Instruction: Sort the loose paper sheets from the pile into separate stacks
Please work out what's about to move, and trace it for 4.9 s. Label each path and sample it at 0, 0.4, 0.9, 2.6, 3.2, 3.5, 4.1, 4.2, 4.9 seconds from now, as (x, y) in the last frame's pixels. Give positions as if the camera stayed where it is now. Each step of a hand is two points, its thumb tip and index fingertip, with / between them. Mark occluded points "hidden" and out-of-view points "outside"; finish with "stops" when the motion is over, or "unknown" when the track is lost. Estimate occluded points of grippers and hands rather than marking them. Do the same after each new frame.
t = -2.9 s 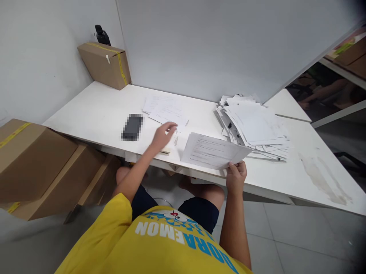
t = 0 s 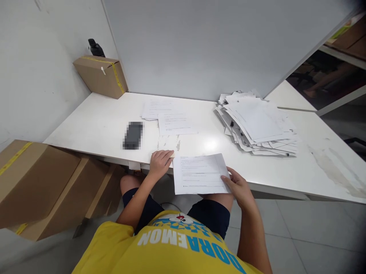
printed paper set with dense text: (200, 174) (197, 175) (198, 175) (251, 114) (256, 119) stops
printed paper set with torn corner: (177, 123) (177, 123) (177, 123) (177, 123) (177, 123) (176, 127) (197, 154) (200, 159) (208, 167)
left hand: (172, 158)/(174, 152) (172, 159)/(175, 152) (171, 160)/(175, 153) (169, 160)/(173, 152) (169, 161)/(173, 151) (168, 160)/(173, 151) (168, 161)/(172, 152) (168, 161)/(172, 152) (180, 172)/(192, 177)
right hand: (220, 175)/(221, 167) (217, 174)/(217, 167) (217, 174)/(216, 167) (265, 117)/(268, 117) (187, 137)/(188, 130) (189, 139)/(189, 135) (207, 177)/(209, 165) (215, 181)/(212, 170) (233, 191)/(226, 184)

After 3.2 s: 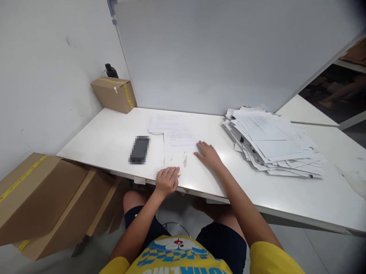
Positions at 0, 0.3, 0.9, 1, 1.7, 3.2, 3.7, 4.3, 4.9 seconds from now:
printed paper set with torn corner: (182, 139) (183, 143) (207, 173) (210, 179) (220, 190) (219, 200) (225, 156) (224, 153) (224, 153)
mostly blank paper set: hidden hidden hidden hidden hidden hidden (211, 197) (212, 192) (236, 171)
left hand: (176, 177)/(180, 167) (176, 177)/(180, 167) (175, 178)/(180, 169) (175, 178)/(180, 169) (188, 192)/(202, 197) (191, 198)/(192, 204) (187, 201)/(192, 211) (191, 200)/(198, 207) (200, 178)/(203, 175)
right hand: (195, 152)/(196, 144) (197, 155)/(197, 150) (218, 198)/(220, 184) (229, 203)/(224, 190) (251, 219)/(242, 208) (248, 206)/(250, 202) (246, 165)/(252, 163) (249, 196)/(248, 192) (257, 185)/(261, 182)

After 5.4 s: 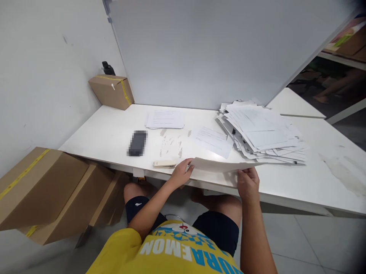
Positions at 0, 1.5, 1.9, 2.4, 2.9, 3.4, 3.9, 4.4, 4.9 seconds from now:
mostly blank paper set: (222, 164) (222, 160) (206, 176) (203, 181) (206, 182) (203, 184) stops
left hand: (193, 165)/(196, 161) (192, 166)/(193, 166) (181, 177)/(178, 165) (174, 170)/(179, 161) (169, 166)/(172, 157) (169, 165)/(171, 158) (169, 165)/(173, 157) (169, 165)/(173, 159) (166, 166)/(173, 160)
right hand: (238, 170)/(240, 167) (235, 168)/(237, 167) (226, 183)/(224, 179) (222, 188)/(220, 183) (225, 190)/(223, 184) (223, 191)/(220, 184) stops

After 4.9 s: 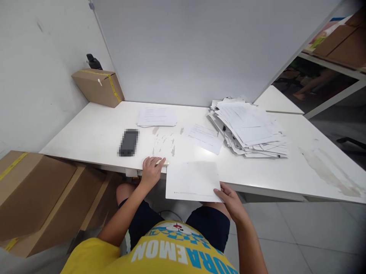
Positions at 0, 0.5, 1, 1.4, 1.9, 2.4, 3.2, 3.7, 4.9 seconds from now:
printed paper set with torn corner: (206, 139) (206, 139) (206, 139) (206, 139) (204, 138) (200, 162) (202, 172) (196, 183) (192, 180)
mostly blank paper set: (193, 181) (193, 185) (231, 148) (254, 125) stops

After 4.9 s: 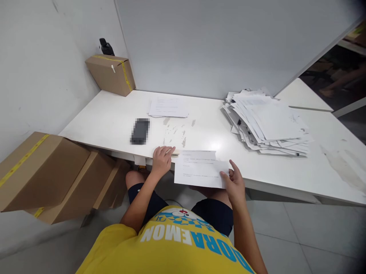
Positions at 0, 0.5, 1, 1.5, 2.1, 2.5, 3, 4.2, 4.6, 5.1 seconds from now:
printed paper set with torn corner: (201, 169) (202, 169) (200, 170) (200, 170) (221, 154) (273, 116) (269, 115) stops
printed paper set with short paragraphs: (169, 107) (169, 107) (169, 107) (169, 107) (169, 107) (169, 107) (169, 107) (215, 161) (209, 170) (207, 166)
right hand: (222, 171)/(230, 160) (223, 171)/(227, 163) (220, 171)/(223, 163) (219, 171)/(222, 164) (244, 162)/(249, 158) (281, 134)/(293, 133) (190, 116)/(195, 107) (237, 174)/(245, 169) (226, 180)/(226, 176) (225, 175)/(225, 170)

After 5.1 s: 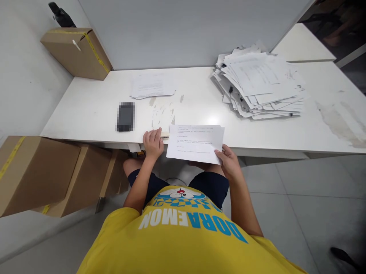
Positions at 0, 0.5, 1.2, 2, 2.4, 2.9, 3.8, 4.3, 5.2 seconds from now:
printed paper set with short paragraphs: (195, 144) (195, 143) (193, 145) (193, 145) (191, 144) (192, 143) (226, 101) (247, 75) (247, 75)

